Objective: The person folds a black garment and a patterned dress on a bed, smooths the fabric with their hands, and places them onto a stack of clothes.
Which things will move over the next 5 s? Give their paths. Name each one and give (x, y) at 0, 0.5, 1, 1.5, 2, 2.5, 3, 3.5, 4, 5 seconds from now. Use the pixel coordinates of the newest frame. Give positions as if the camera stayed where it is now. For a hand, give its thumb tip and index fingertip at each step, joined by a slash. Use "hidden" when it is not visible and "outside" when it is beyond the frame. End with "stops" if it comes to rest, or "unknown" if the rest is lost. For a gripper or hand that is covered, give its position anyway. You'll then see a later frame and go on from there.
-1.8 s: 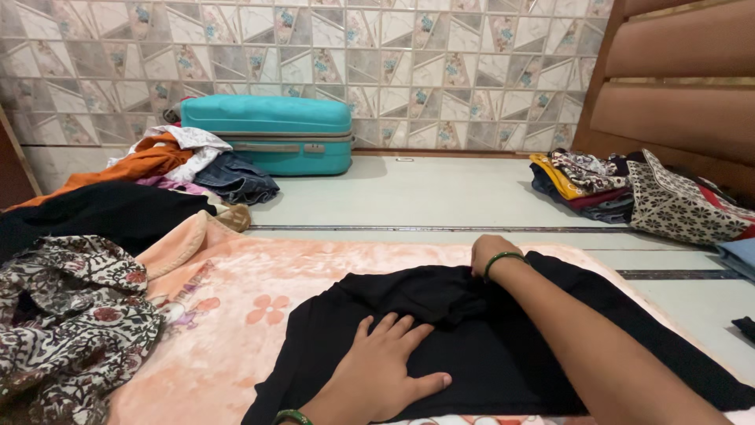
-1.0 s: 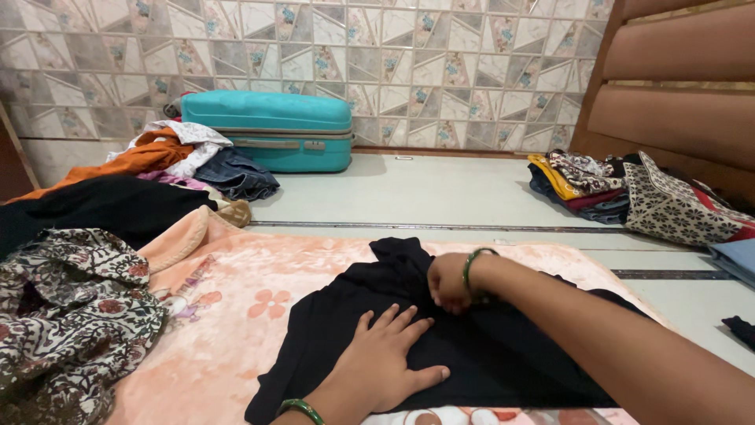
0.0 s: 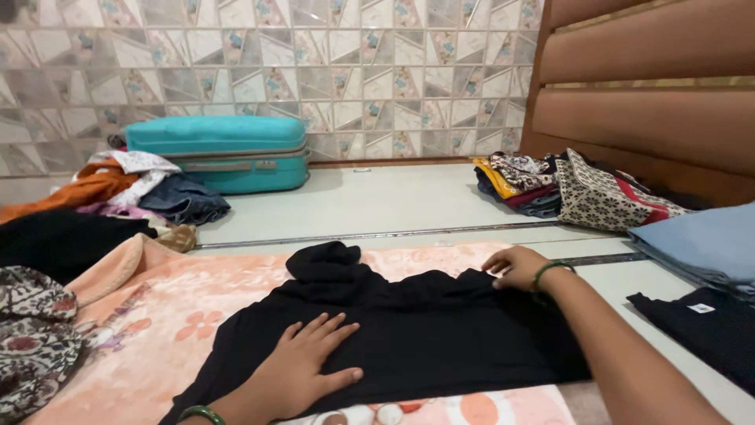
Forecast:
black collared shirt: (395, 336) (407, 342) (412, 322) (397, 331) (412, 352) (393, 346) (380, 351) (375, 348) (389, 346) (394, 351)
left hand: (357, 377)/(351, 327) (356, 377)/(358, 331) (349, 293)/(360, 254) (304, 261)/(305, 243) (302, 386)/(339, 355) (294, 399)/(321, 364) (284, 363)/(315, 351) (320, 416)/(315, 390) (342, 415)/(354, 365) (345, 414)/(355, 359)
right hand: (495, 285)/(483, 265) (485, 261)/(475, 257) (500, 208)/(493, 212) (502, 236)/(495, 233) (545, 315)/(528, 307) (560, 328)/(543, 323) (572, 319)/(559, 313) (592, 359)/(566, 358) (575, 297)/(579, 301) (537, 278)/(559, 268)

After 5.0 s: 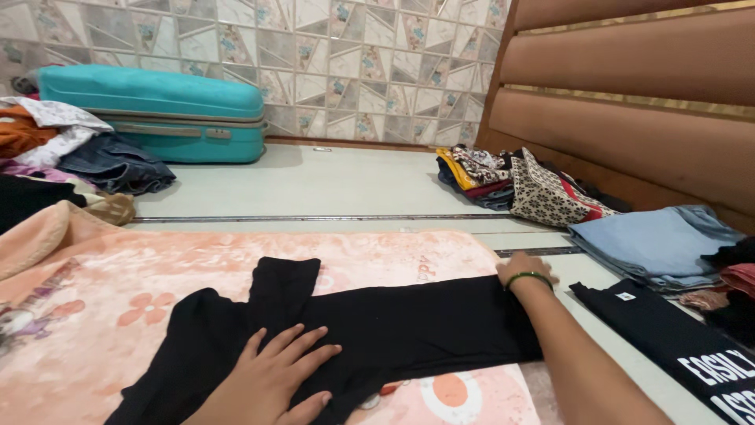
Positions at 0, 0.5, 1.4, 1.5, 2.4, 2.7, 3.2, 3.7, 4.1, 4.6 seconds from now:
black collared shirt: (366, 334) (352, 345) (338, 348) (320, 345) (314, 350) (331, 327) (345, 335) (346, 336) (334, 356) (333, 344)
left hand: (325, 398)/(332, 344) (322, 396)/(330, 340) (206, 304)/(212, 284) (192, 323)/(203, 308) (199, 330)/(213, 300) (193, 324)/(214, 306) (254, 342)/(265, 313) (246, 356)/(264, 321) stops
right hand: (498, 266)/(517, 258) (359, 331)/(359, 296) (306, 275)/(329, 252) (281, 290)/(299, 259) (336, 338)/(334, 321) (231, 352)/(249, 305) (355, 306)/(356, 289) (485, 308)/(489, 280) outside (564, 365)/(537, 352)

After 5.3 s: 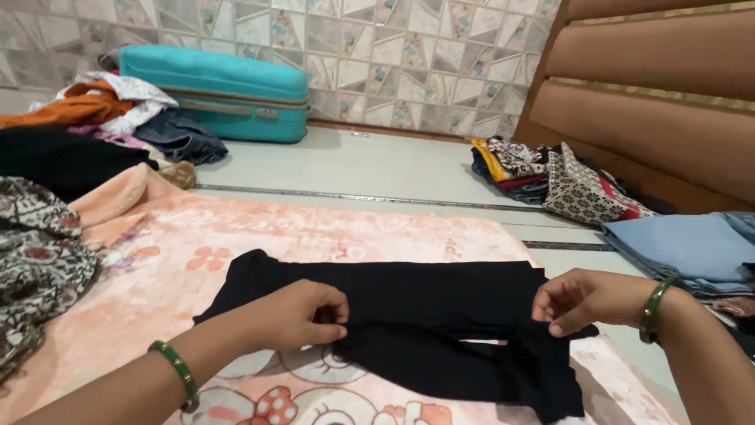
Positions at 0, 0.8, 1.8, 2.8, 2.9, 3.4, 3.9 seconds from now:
black collared shirt: (395, 309) (418, 313) (413, 317) (407, 294) (406, 293) (448, 294) (435, 300)
left hand: (344, 335)/(335, 328) (353, 323)/(344, 327) (353, 324)/(346, 330) (361, 249)/(358, 248) (362, 247)/(360, 245) (459, 300)/(437, 288) (444, 292)/(447, 288)
right hand: (559, 341)/(544, 329) (636, 325)/(625, 326) (623, 345)/(607, 326) (569, 276)/(561, 261) (576, 264)/(571, 249) (556, 282)/(565, 262) (577, 274)/(572, 258)

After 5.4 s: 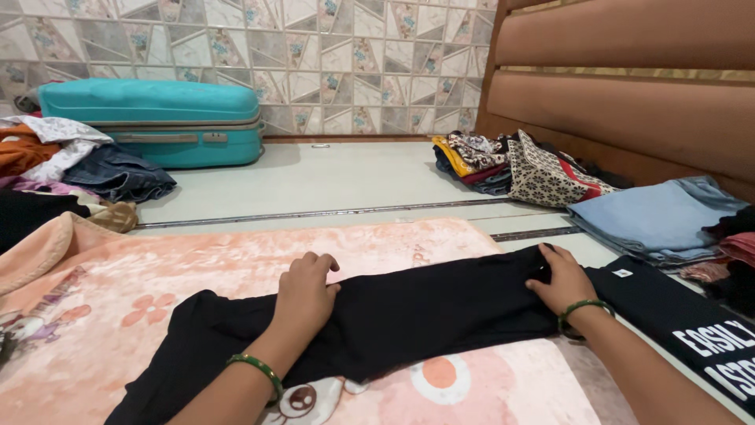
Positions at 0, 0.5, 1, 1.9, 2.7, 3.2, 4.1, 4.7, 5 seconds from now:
black collared shirt: (372, 325) (391, 314) (380, 317) (381, 316) (378, 323) (378, 322) (380, 318) (370, 324) (369, 324)
left hand: (337, 284)/(333, 271) (410, 339)/(378, 291) (410, 343)/(379, 290) (386, 369)/(366, 293) stops
right hand: (529, 282)/(542, 243) (554, 280)/(548, 244) (399, 325)/(391, 292) (548, 253)/(566, 244) (495, 300)/(474, 278) (491, 280)/(492, 268) (490, 281)/(487, 263) (468, 265)/(465, 250) (436, 312)/(438, 281)

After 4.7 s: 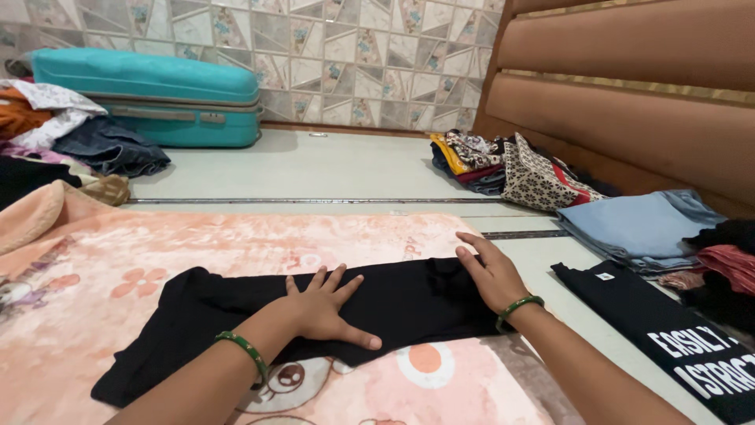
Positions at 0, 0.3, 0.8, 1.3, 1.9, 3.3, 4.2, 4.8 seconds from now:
black collared shirt: (360, 307) (358, 307) (363, 308) (362, 306) (362, 306) (339, 304) (234, 325) (232, 321)
right hand: (458, 255)/(456, 241) (425, 299)/(428, 270) (486, 276)/(512, 279) (480, 289)/(519, 297) (480, 288)/(509, 274) (462, 254)/(482, 249) (204, 283)/(218, 268) (268, 286)/(278, 267)

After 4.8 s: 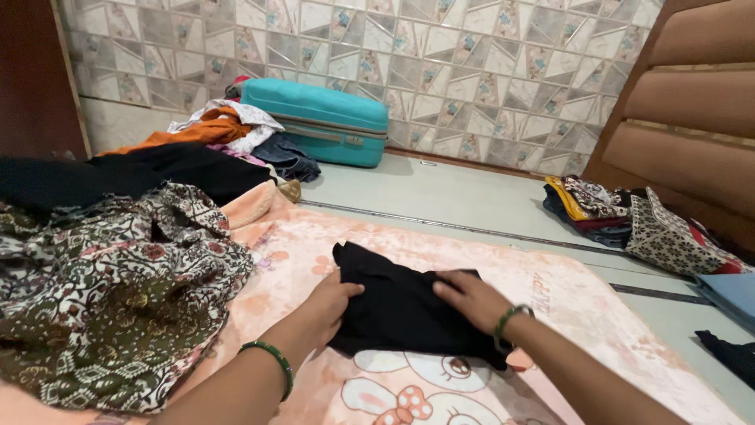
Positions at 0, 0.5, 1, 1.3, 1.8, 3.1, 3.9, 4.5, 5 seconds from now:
black collared shirt: (407, 313) (411, 311) (422, 312) (425, 332) (420, 317) (427, 294) (512, 286) (455, 334) (461, 343)
left hand: (361, 287)/(371, 273) (367, 318)/(342, 261) (373, 306)/(386, 257) (461, 311)/(457, 279) (406, 306)/(385, 273) (451, 260)/(450, 265) (417, 315)/(427, 309) (364, 269)/(364, 283) (386, 295)/(362, 292)
right hand: (440, 290)/(440, 277) (445, 319)/(453, 290) (445, 317)/(460, 286) (445, 320)/(459, 288) (445, 321)/(461, 289) (480, 257)/(487, 221) (547, 204)/(535, 197) (531, 321)/(528, 331) (545, 345)/(528, 306)

